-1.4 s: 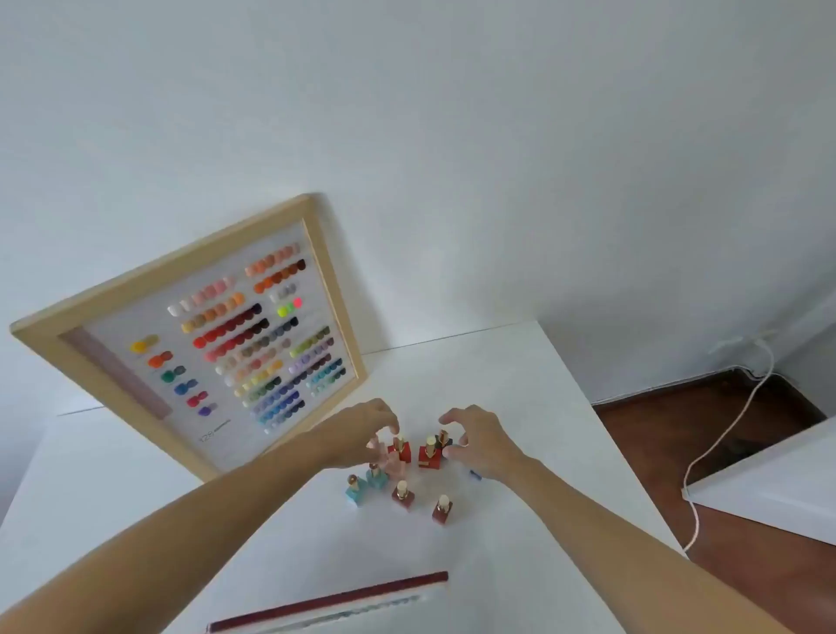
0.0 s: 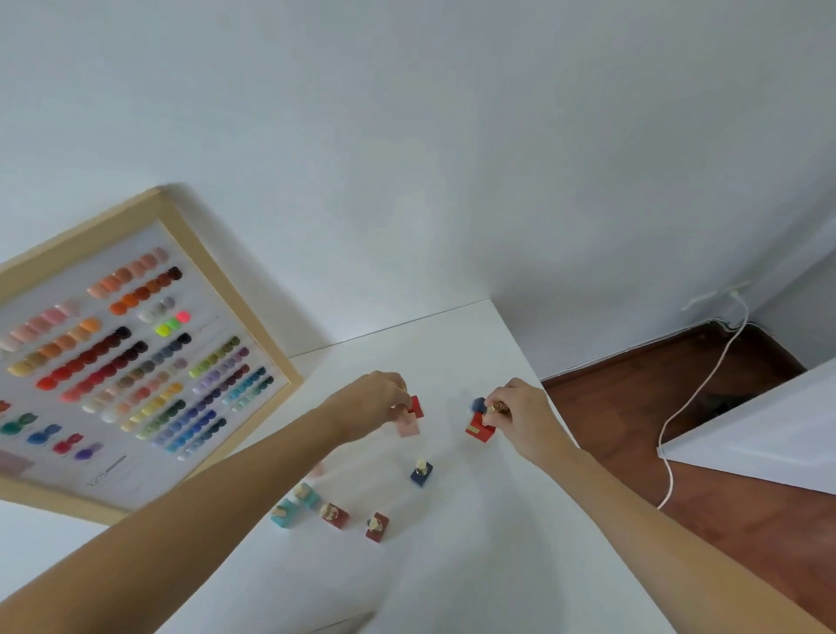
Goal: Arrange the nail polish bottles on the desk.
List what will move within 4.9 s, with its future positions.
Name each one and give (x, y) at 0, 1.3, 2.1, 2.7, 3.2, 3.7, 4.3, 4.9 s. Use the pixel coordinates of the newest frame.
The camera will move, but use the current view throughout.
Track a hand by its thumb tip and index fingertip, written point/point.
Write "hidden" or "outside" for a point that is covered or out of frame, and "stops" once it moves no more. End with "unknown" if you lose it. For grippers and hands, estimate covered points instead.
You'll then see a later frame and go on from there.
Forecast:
red nail polish bottle: (414, 407) (508, 414) stops
red nail polish bottle: (481, 427) (531, 433) stops
dark blue nail polish bottle: (481, 407) (533, 413) stops
pale pink nail polish bottle: (406, 425) (504, 424) stops
teal nail polish bottle: (283, 512) (283, 512) (283, 512) (299, 514) (348, 507) (492, 468) (502, 461) (494, 455)
teal nail polish bottle: (307, 495) (307, 495) (307, 495) (312, 501) (366, 499) (505, 459) (512, 453) (508, 448)
dusty rose nail polish bottle: (334, 515) (334, 515) (334, 515) (338, 510) (420, 513) (527, 456) (527, 451) (523, 445)
dusty rose nail polish bottle: (376, 527) (376, 527) (376, 527) (408, 529) (436, 531) (539, 476) (541, 466) hidden
left hand: (403, 408)/(406, 409) (507, 418)/(519, 401) (279, 501)/(289, 472) (300, 495)/(306, 482) (358, 478)/(363, 481) (501, 442)/(494, 443) (513, 432)/(513, 427) (477, 436)/(472, 402)
right hand: (491, 417)/(489, 415) (532, 432)/(537, 391) (362, 544)/(352, 495) (347, 520)/(338, 507) (440, 511)/(430, 504) (548, 461)/(539, 447) (550, 456)/(540, 441) (529, 454)/(520, 432)

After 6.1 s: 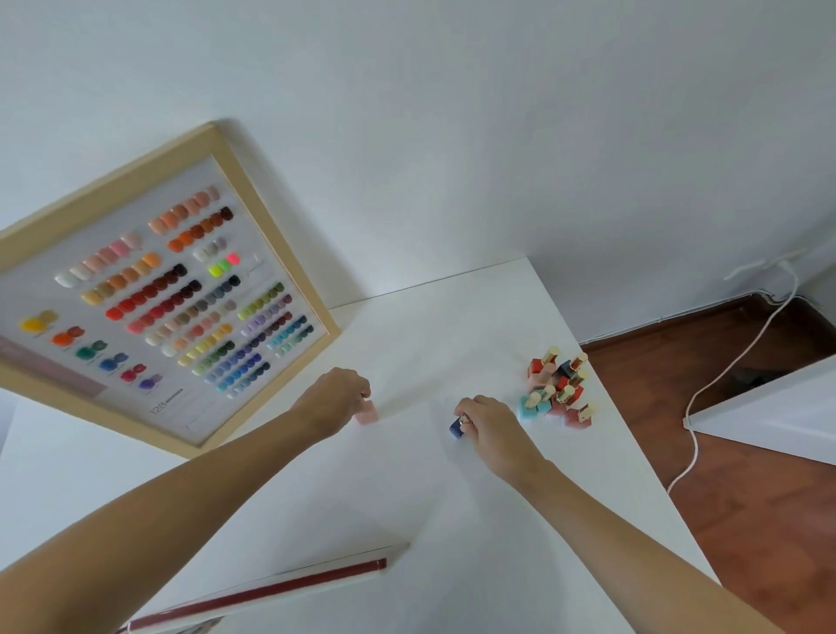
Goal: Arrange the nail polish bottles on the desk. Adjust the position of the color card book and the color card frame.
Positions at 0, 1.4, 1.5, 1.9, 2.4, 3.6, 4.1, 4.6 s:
red-covered color card book: (242, 599) (242, 599) (242, 599) (242, 599) (242, 599) outside outside outside
dark blue nail polish bottle: (458, 426) (591, 433) (592, 433) (605, 444) hidden hidden hidden hidden
pale pink nail polish bottle: (366, 413) (567, 421) (567, 422) (574, 432) hidden hidden hidden hidden
left hand: (362, 393)/(367, 388) (563, 414)/(563, 413) (564, 418)/(564, 416) (533, 416)/(548, 378) (241, 528)/(246, 457) outside outside outside
right hand: (475, 420)/(463, 419) (594, 428)/(592, 422) (594, 429)/(593, 420) (596, 416)/(595, 401) (381, 471)/(373, 462) (215, 573)/(149, 566) outside outside

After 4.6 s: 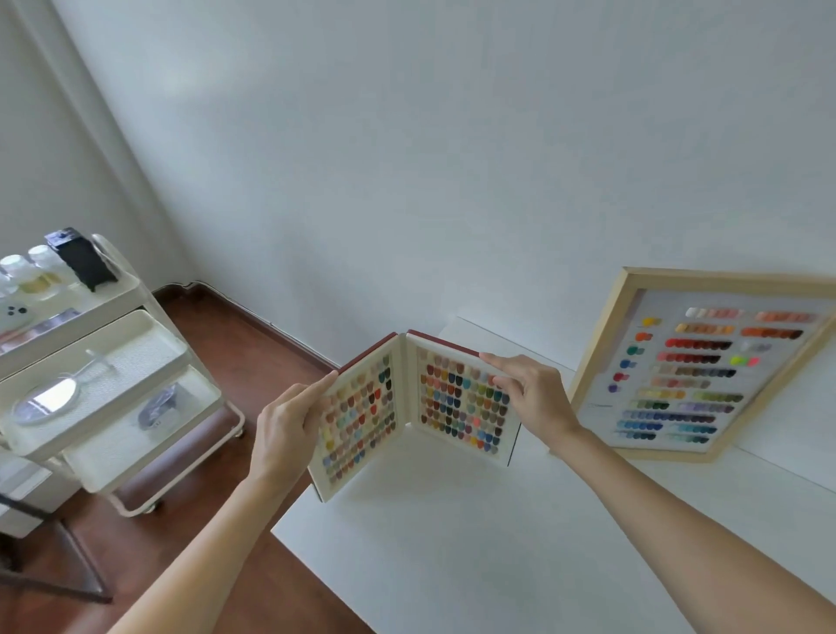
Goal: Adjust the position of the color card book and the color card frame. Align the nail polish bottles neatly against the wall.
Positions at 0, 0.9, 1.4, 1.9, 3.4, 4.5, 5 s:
wooden color card frame: (690, 369) (690, 369) (690, 369) (681, 368) (725, 374) (711, 360) (711, 360)
red-covered color card book: (408, 403) (424, 410) stops
left hand: (315, 402)/(333, 374) (369, 410)/(355, 375) (610, 421)/(608, 372) (631, 368)/(613, 317) (646, 337)/(661, 292) (706, 384)/(727, 332) outside
right hand: (499, 377)/(486, 351) (548, 394)/(541, 359) (759, 452)/(755, 416) (810, 434)/outside outside outside outside

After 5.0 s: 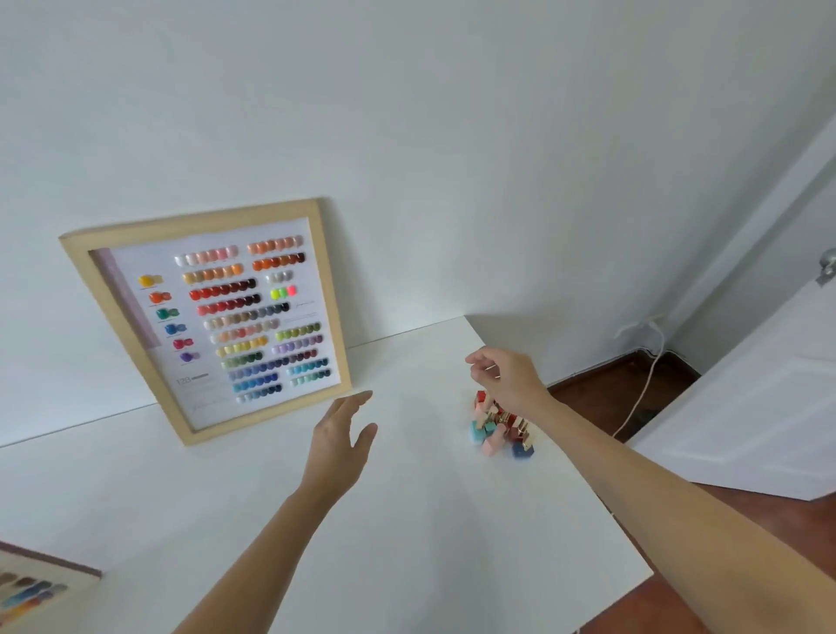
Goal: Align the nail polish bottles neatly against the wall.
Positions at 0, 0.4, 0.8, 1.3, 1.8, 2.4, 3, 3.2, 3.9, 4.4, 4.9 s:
red nail polish bottle: (482, 397) (482, 397) (482, 397) (488, 399) (495, 404) (507, 404) (506, 403) (503, 387) (436, 335) (437, 322) (441, 320)
red nail polish bottle: hidden (506, 415) (506, 415) (506, 415) (506, 415) (513, 414) (507, 412) (506, 396) (440, 341) (439, 327) (443, 326)
dark blue nail polish bottle: hidden (508, 396) (508, 396) (526, 403) (544, 451) (528, 456) (526, 467) (542, 465) (493, 335) (460, 324) (455, 323)
dark blue nail polish bottle: (522, 447) (522, 447) (522, 447) (522, 447) (522, 447) (522, 447) (518, 449) (530, 448) (479, 325) (449, 316) (447, 316)
left hand: (371, 425)/(369, 394) (443, 429)/(445, 411) (493, 383)/(496, 374) (496, 386)/(509, 385) (499, 387)/(510, 385) (522, 397)/(523, 392) (513, 394)/(512, 390) (510, 375)/(508, 372) (436, 331)/(439, 329) (434, 322)/(439, 319) (436, 317)/(442, 310)
right hand: (478, 371)/(470, 366) (550, 391)/(540, 392) (536, 390)/(516, 375) (535, 395)/(530, 390) (546, 446)/(553, 447) (524, 457)/(516, 420) (531, 448)/(522, 444) (550, 444)/(538, 440) (498, 318)/(489, 318) (468, 317)/(458, 314) (461, 312)/(451, 310)

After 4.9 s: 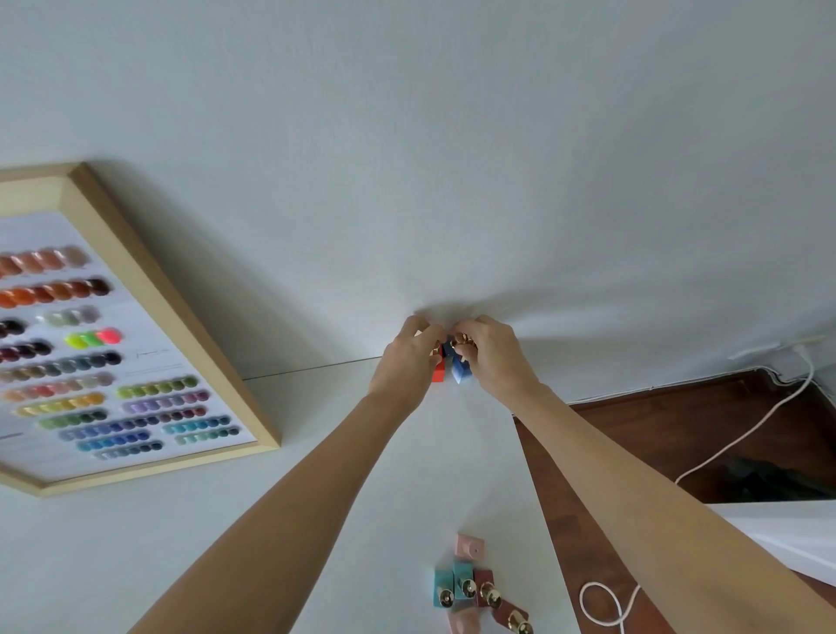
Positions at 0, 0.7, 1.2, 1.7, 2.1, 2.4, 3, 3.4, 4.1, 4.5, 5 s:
red nail polish bottle: (438, 361) (430, 348) stops
teal nail polish bottle: (444, 588) (444, 588) (444, 588) (444, 588) (444, 588) (443, 584) (436, 598) (416, 595) (397, 610) (379, 536) (370, 486)
teal nail polish bottle: (464, 580) (464, 580) (464, 580) (464, 580) (464, 580) (464, 580) hidden hidden (413, 583) (404, 501) (391, 425)
dusty rose nail polish bottle: (486, 588) (486, 588) (486, 588) (486, 588) (486, 588) (486, 588) (486, 588) (489, 594) (506, 607) (511, 507) (451, 451)
dusty rose nail polish bottle: (511, 617) (511, 617) (511, 617) (511, 617) (511, 617) (516, 620) (520, 603) (504, 603) (505, 617) (505, 517) (445, 461)
left hand: (426, 357)/(440, 347) (436, 381)/(415, 353) (427, 367)/(427, 367) (427, 395)/(406, 362) (425, 597)/(449, 548) (460, 608)/(480, 567) (424, 598)/(424, 597) (402, 614)/(413, 587) (397, 608)/(411, 578) (373, 520)/(378, 511) (368, 470)/(370, 461)
right hand: (473, 353)/(458, 345) (466, 369)/(470, 341) (468, 364)/(458, 363) (476, 387)/(475, 375) (560, 563)/(518, 543) outside/(511, 629) (526, 620)/(525, 626) (487, 610)/(481, 579) (539, 627)/(525, 629) (533, 521)/(520, 508) (467, 451)/(454, 437)

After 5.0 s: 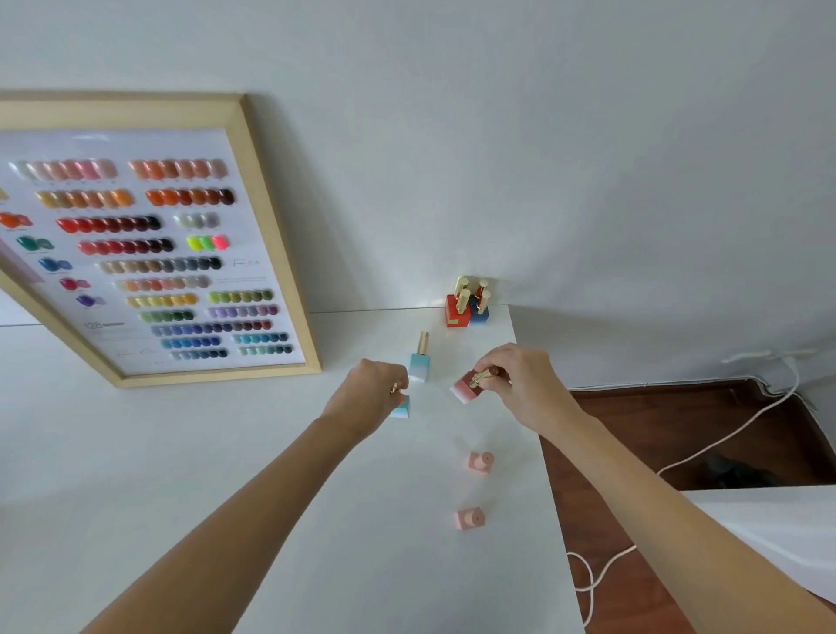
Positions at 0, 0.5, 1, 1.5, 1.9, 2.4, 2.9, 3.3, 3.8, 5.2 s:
pale pink nail polish bottle: (481, 461) (481, 461) (481, 461) (481, 461) (481, 461) (481, 461) (481, 461) (481, 461) (481, 461) (388, 346)
pale pink nail polish bottle: (470, 519) (470, 519) (470, 519) (470, 519) (470, 519) (470, 519) (470, 519) (470, 519) (470, 519) (427, 365)
teal nail polish bottle: (400, 405) (397, 321) (416, 304) (420, 302) stops
teal nail polish bottle: (419, 362) (419, 362) (419, 362) (419, 362) (419, 362) (410, 341) (421, 307) stops
dusty rose nail polish bottle: (472, 382) (438, 304) (437, 307) (438, 308) (438, 305) (439, 298) stops
dusty rose nail polish bottle: (465, 391) (433, 316) stops
left hand: (402, 389)/(403, 383) (393, 310)/(392, 303) (406, 297)/(412, 293) (411, 300)/(413, 292) (434, 340)/(412, 333) (407, 327)/(400, 333) (428, 317)/(412, 304) (432, 325)/(415, 308) (430, 377)/(418, 354) (383, 345)/(381, 342)
right hand: (487, 378)/(478, 368) (453, 306)/(442, 302) (453, 302)/(438, 308) (453, 300)/(434, 302) (446, 302)/(439, 300) (481, 322)/(488, 287) (459, 323)/(473, 312) (465, 321)/(473, 318) (484, 358)/(489, 341) (438, 359)/(441, 351)

